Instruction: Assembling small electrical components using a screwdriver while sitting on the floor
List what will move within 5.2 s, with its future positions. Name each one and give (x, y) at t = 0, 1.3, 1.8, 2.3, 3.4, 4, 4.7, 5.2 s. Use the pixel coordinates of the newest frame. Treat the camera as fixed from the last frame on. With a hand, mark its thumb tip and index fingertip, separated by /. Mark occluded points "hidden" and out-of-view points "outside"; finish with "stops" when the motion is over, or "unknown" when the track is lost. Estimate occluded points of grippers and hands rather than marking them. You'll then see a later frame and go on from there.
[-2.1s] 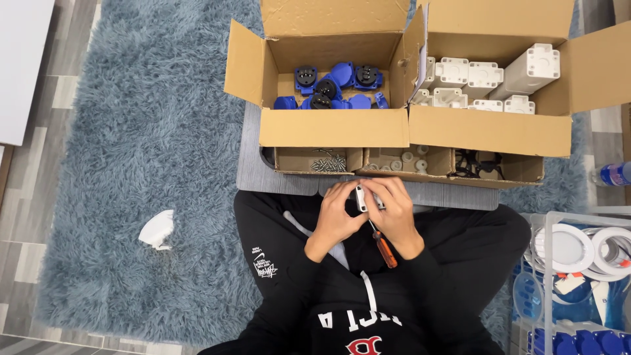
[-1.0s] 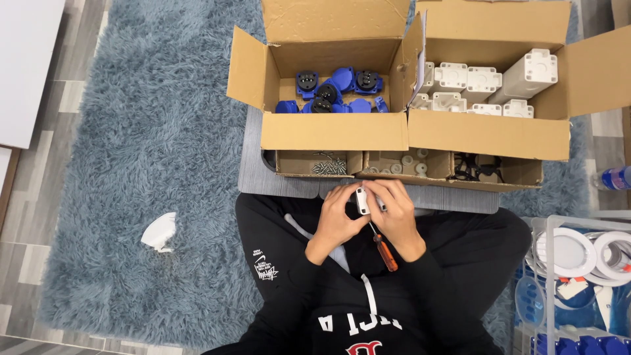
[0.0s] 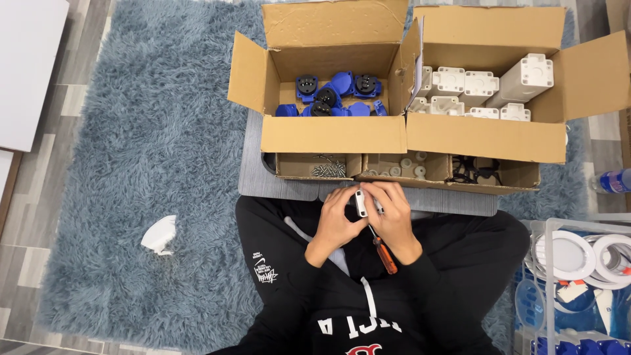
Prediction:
white plastic housing: (363, 204) (364, 239) (212, 215) (83, 282) (363, 240) (364, 239) (361, 243) (362, 243)
left hand: (368, 216)/(362, 187) (373, 245)/(365, 213) (224, 223)/(193, 211) (108, 276)/(98, 275) (358, 251)/(357, 215) (359, 260)/(357, 217) (355, 250)/(359, 220) (365, 269)/(357, 216)
right hand: (366, 190)/(362, 186) (399, 207)/(398, 203) (577, 253)/(593, 254) (610, 279)/outside (354, 264)/(354, 226) (367, 261)/(366, 231) (363, 262)/(364, 226) (367, 257)/(368, 223)

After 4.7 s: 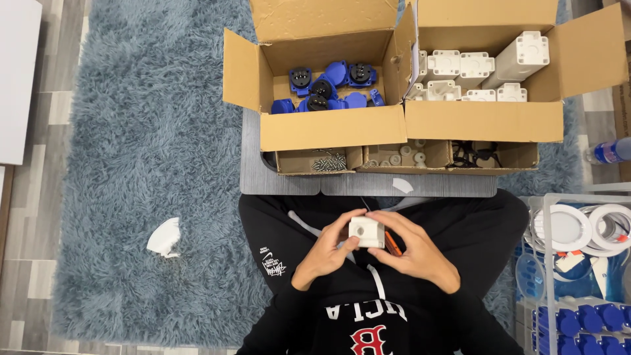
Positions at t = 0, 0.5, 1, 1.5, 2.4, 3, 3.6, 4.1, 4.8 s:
white plastic housing: (367, 232) (367, 232) (370, 231) (374, 224) (373, 232) (501, 109) (523, 66) (516, 101) (516, 101)
left hand: (361, 239)/(362, 209) (372, 256)/(361, 205) (368, 250)/(364, 215) (365, 235)/(363, 203) (373, 253)/(370, 220) (370, 239)/(371, 221) (360, 232)/(365, 219) (363, 233)/(366, 223) (368, 237)/(366, 225)
right hand: (370, 250)/(369, 215) (373, 245)/(372, 211) (376, 234)/(374, 204) (374, 247)/(375, 213) (376, 258)/(373, 211) (495, 119)/(518, 94) (499, 78)/(538, 68) (552, 116)/(589, 99) unknown

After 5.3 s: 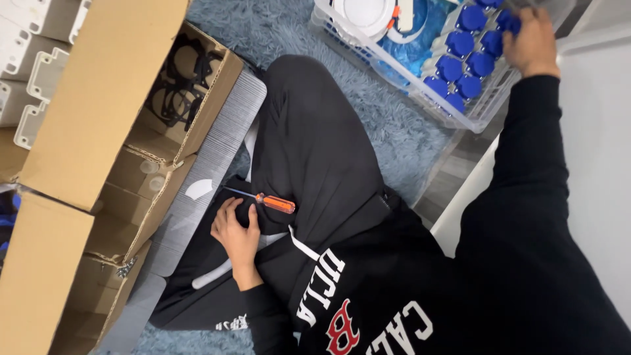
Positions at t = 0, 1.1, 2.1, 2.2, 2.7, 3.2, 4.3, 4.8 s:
white socket with blue lid: (509, 22) outside (152, 280) (153, 279) (150, 285) (149, 282) (151, 283) (149, 288)
left hand: (253, 208)/(241, 202) (206, 208)/(198, 200) (164, 268)/(148, 264) (163, 267)/(148, 267) (158, 280)/(136, 279) (166, 269)/(143, 277) (156, 283)/(140, 281) (157, 283)/(132, 285)
right hand: (506, 32)/(509, 10) (399, 40)/(410, 1) (180, 253)/(157, 248) (181, 251)/(157, 244) stops

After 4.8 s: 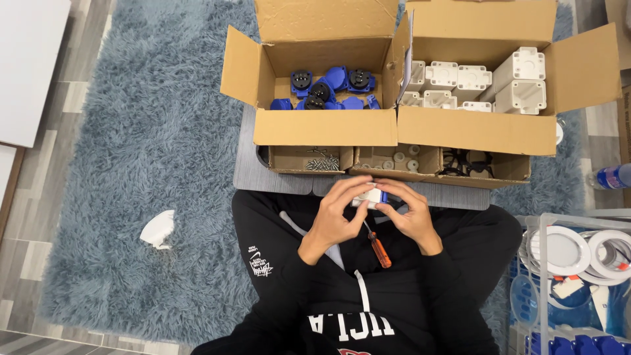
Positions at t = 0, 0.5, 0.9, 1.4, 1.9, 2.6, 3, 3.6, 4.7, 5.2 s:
small translucent round plug: hidden (361, 191) (350, 192) (350, 195) (347, 192) (350, 195) (348, 189) (338, 186) (344, 182) (345, 184)
left hand: (370, 200)/(376, 186) (371, 203)/(365, 194) (347, 190)/(361, 181) (348, 193)/(363, 182) (347, 193)/(358, 181) (354, 201)/(352, 189) (349, 196)/(346, 191) (331, 179)/(351, 179) (352, 186)/(346, 181) (351, 186)/(345, 179)

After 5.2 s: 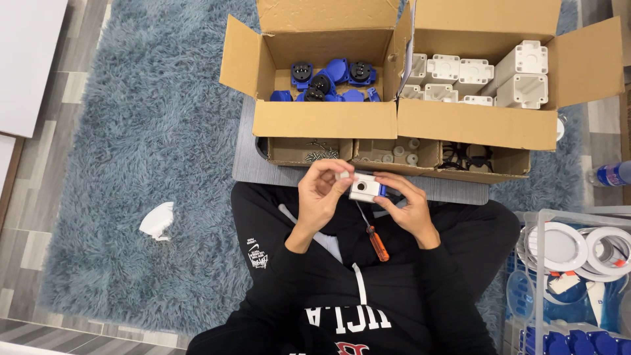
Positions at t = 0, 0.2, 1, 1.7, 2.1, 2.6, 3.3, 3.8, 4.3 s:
orange-handled screwdriver: (375, 237) (375, 237) (375, 237) (375, 237) (375, 237) (369, 224) (453, 240) (451, 225) (449, 220)
left hand: (351, 178)/(344, 170) (347, 175)/(348, 169) (392, 157)/(387, 156) (377, 202)/(380, 189) (377, 204)/(380, 188) (376, 200)/(375, 185) (372, 200)/(373, 183) stops
right hand: (373, 197)/(375, 180) (373, 197)/(375, 180) (372, 196)/(377, 179) (376, 197)/(381, 179) (397, 219)/(398, 218) (375, 250)/(372, 235) (491, 250)/(485, 239) (486, 231)/(485, 226) (484, 225)/(482, 220)

